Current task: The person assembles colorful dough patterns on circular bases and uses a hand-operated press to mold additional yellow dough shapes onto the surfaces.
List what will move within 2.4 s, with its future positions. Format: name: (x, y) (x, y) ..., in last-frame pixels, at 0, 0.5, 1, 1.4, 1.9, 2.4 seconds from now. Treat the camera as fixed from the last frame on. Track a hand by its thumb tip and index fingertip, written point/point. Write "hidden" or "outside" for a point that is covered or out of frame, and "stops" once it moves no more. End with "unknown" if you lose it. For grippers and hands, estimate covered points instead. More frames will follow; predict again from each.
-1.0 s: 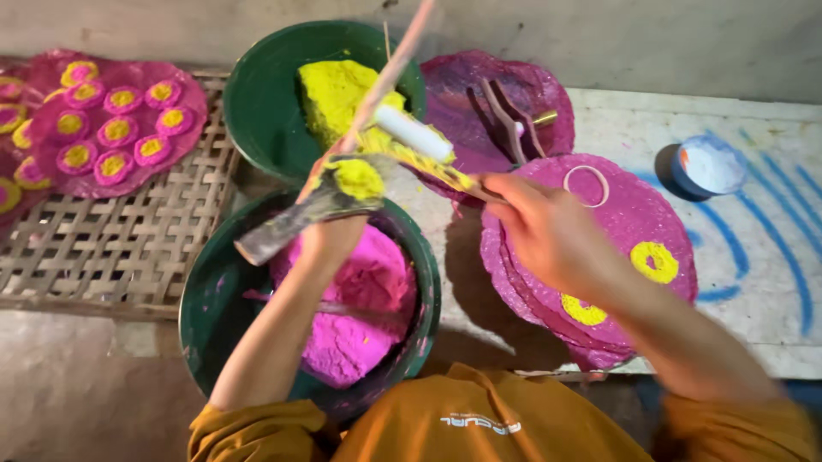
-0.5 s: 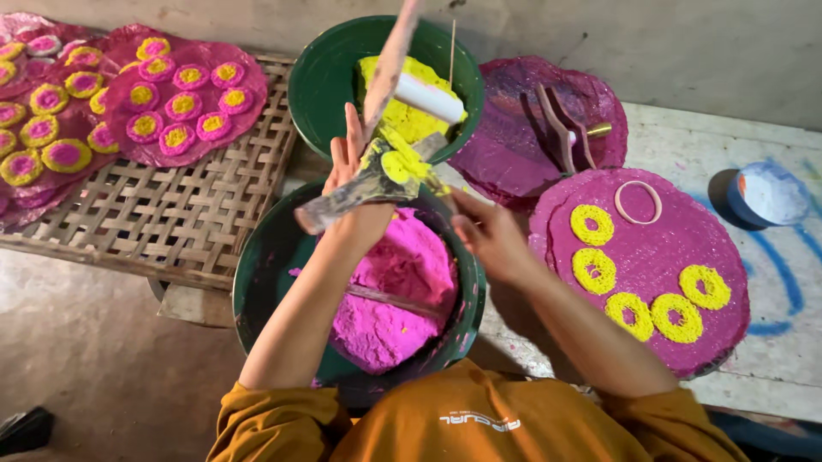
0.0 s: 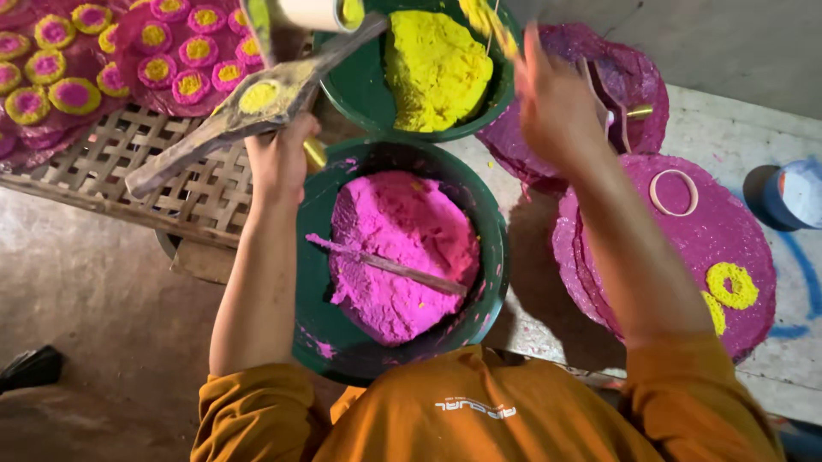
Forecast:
wooden hand press with brass nozzle: (266, 95) (527, 225) (610, 303) (759, 314) outside (783, 270)
wooden spatula coated in yellow dough: (492, 26) (476, 65) (476, 65) (476, 65) (476, 65) hidden
round pink base with yellow dough rings: (681, 250) (681, 250) (681, 250) (681, 250) (634, 229) (663, 250)
thin pale plastic ring: (673, 193) (673, 193) (673, 193) (673, 193) (673, 193) (601, 228)
left hand: (310, 118)/(299, 94) (497, 270)/(507, 225) (577, 335)/(599, 324) (655, 209)/(670, 179) (551, 174)/(537, 166) (577, 271)/(590, 241)
right hand: (520, 91)/(531, 23) (638, 200)/(622, 98) (662, 347)/(702, 288) (770, 400)/(722, 363) outside/(786, 338) (777, 342)/(726, 295)

